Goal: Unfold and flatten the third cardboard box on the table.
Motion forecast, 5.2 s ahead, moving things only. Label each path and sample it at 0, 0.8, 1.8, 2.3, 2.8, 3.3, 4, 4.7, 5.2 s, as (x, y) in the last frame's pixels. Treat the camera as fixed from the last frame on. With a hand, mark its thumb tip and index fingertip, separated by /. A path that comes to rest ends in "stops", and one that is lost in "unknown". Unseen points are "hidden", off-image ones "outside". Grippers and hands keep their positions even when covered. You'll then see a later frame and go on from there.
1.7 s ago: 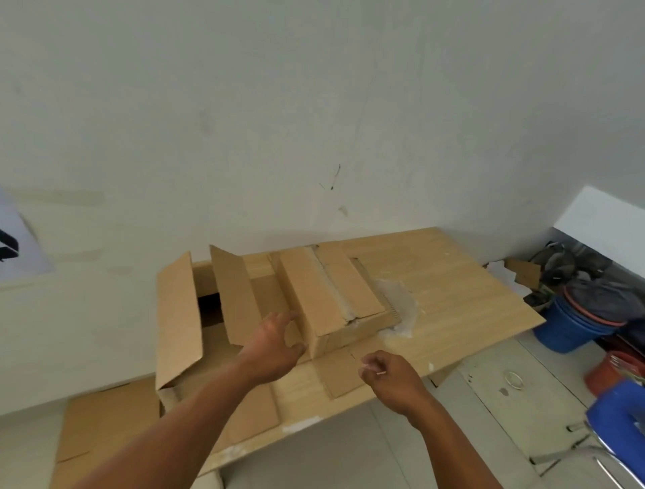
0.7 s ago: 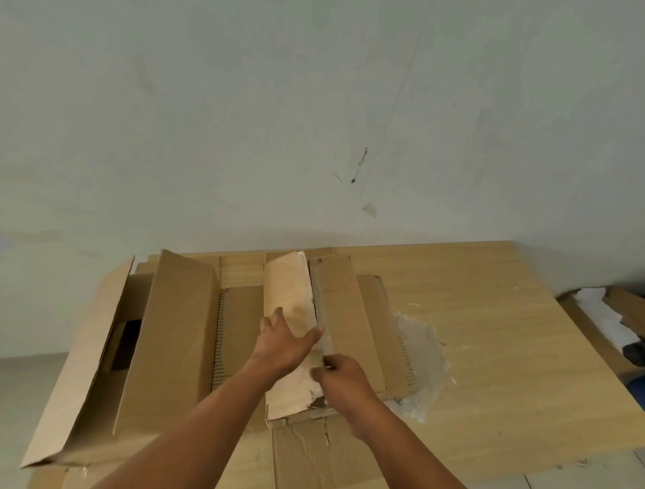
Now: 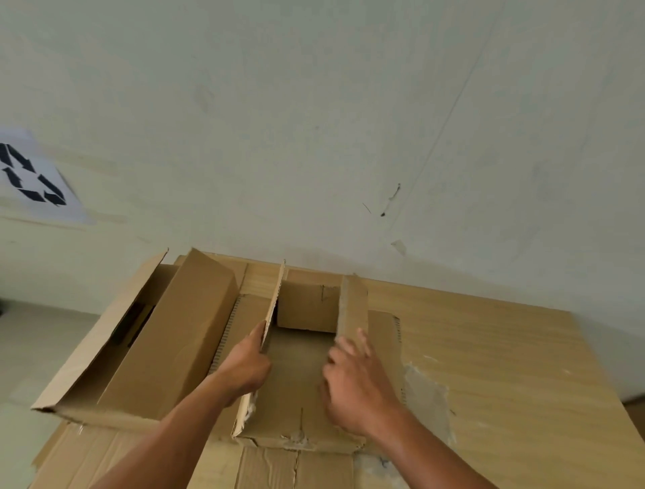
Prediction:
taped cardboard box with yellow printed interior: (305, 363) (313, 369) (315, 363) (315, 375) (313, 379) (354, 352) (400, 358) (421, 358) (449, 353)
left hand: (258, 363)/(264, 319) (264, 356)/(266, 315) (270, 357)/(279, 315) (264, 340)/(273, 318) (263, 347)/(276, 315) (337, 321)/(365, 304) (424, 337)/(453, 316) (484, 337)/(484, 314) (523, 384)/(487, 338)
right hand: (328, 377)/(331, 377) (329, 336)/(337, 327) (321, 349)/(319, 340) (326, 394)/(334, 387) (344, 430)/(385, 384) (382, 420)/(434, 373) (423, 317)/(409, 326) (466, 331)/(464, 328) (529, 345)/(497, 333)

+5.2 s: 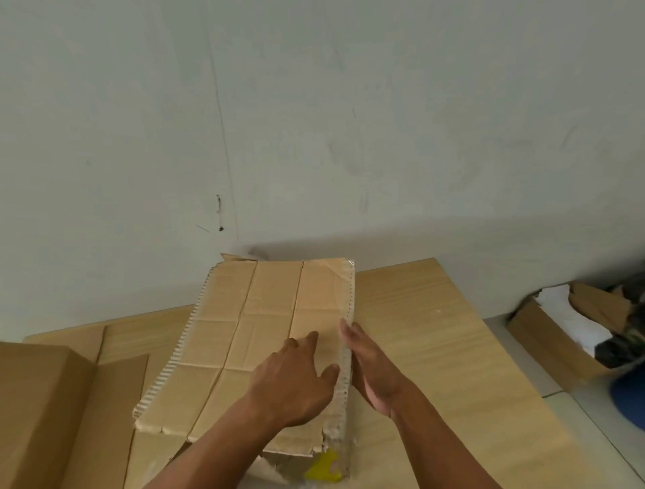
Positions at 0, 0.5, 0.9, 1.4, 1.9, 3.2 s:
taped cardboard box with yellow printed interior: (262, 358) (264, 360) (267, 360) (254, 432) (260, 462) (271, 425)
left hand: (339, 358)/(315, 323) (324, 408)/(315, 354) (336, 452)/(328, 377) outside/(322, 471) (251, 449)/(248, 405) (279, 422)/(270, 383)
right hand: (336, 318)/(325, 313) (342, 333)/(322, 340) (352, 301)/(344, 295) (337, 341)/(350, 324) (320, 408)/(331, 371) (278, 417)/(278, 382)

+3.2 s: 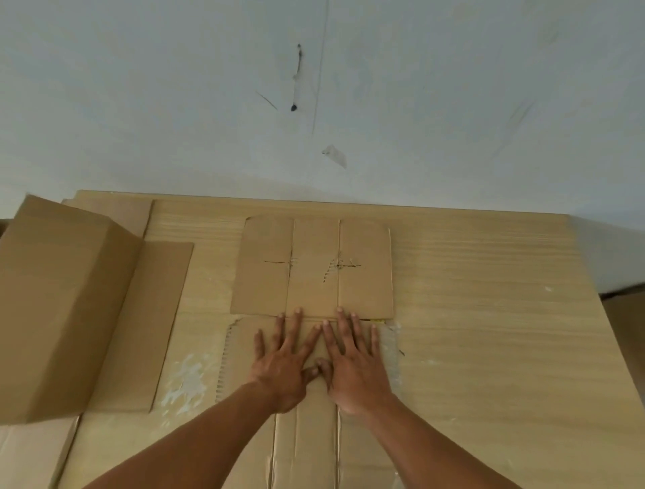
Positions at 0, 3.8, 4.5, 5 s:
taped cardboard box with yellow printed interior: (310, 363) (305, 377) (304, 372) (291, 373)
left hand: (319, 363)/(318, 319) (253, 323)/(268, 349) (246, 356)/(234, 349) (247, 374)/(201, 338)
right hand: (320, 357)/(326, 319) (368, 351)/(366, 336) (358, 354)/(375, 344) (325, 359)/(357, 354)

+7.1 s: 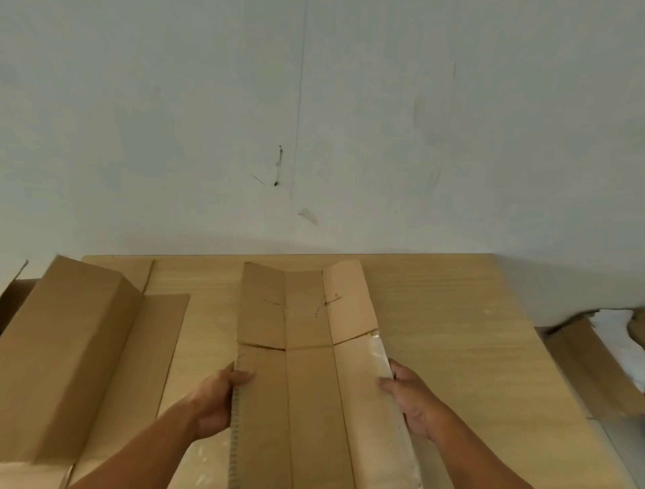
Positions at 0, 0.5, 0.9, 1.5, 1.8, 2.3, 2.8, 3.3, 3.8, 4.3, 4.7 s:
taped cardboard box with yellow printed interior: (314, 388) (314, 393) (299, 388) (165, 477) outside outside outside outside outside (52, 428) (56, 426)
left hand: (252, 374)/(261, 371) (257, 407)/(256, 393) (236, 385)/(237, 372) outside/(44, 472) outside outside outside outside outside (1, 438)/(10, 430) (16, 433)/(17, 420)
right hand: (381, 386)/(368, 371) (385, 397)/(372, 381) (367, 380)/(362, 364) (264, 465)/(253, 442) outside outside outside outside (8, 471)/(22, 446) (87, 428)/(90, 416) (89, 423)/(93, 417)

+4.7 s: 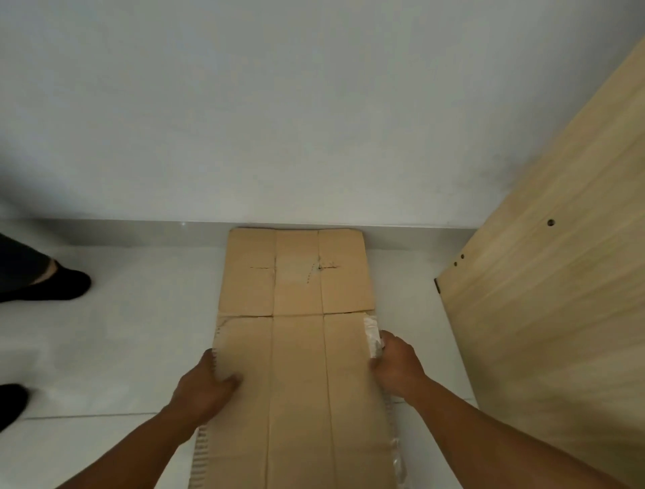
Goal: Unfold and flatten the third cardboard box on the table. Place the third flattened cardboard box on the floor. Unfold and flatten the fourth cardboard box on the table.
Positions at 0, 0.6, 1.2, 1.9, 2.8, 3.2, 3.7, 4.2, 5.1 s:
taped cardboard box with yellow printed interior: (298, 363) (304, 365) (303, 366) (304, 365) (367, 316) stops
left hand: (238, 373)/(220, 351) (246, 378)/(216, 331) (272, 396)/(258, 338) (275, 394)/(259, 336) unknown
right hand: (377, 356)/(372, 347) (377, 355)/(382, 330) (339, 382)/(344, 335) (340, 382)/(345, 332) unknown

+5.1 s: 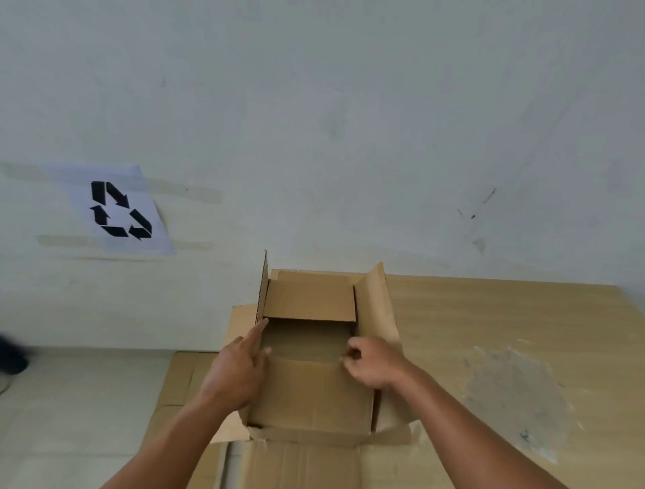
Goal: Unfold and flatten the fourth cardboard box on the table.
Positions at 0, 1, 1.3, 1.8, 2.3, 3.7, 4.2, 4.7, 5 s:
plain brown cardboard box: (312, 358) (323, 357) (323, 350) (320, 356) (340, 366) (380, 397) (378, 403) (377, 409) (374, 411)
left hand: (267, 339)/(262, 309) (256, 396)/(265, 310) (254, 396)/(267, 313) (252, 394)/(265, 312) (306, 432)/(338, 357) (344, 376)/(351, 388) (335, 382)/(328, 372) (386, 389)/(377, 350) (389, 393)/(377, 358)
right hand: (342, 362)/(341, 363) (328, 273)/(344, 257) (341, 277)/(348, 253) (368, 386)/(379, 335) (364, 331)/(370, 332) (459, 389)/(444, 369) (457, 407)/(445, 391) (399, 383)/(398, 356) (397, 389)/(391, 359)

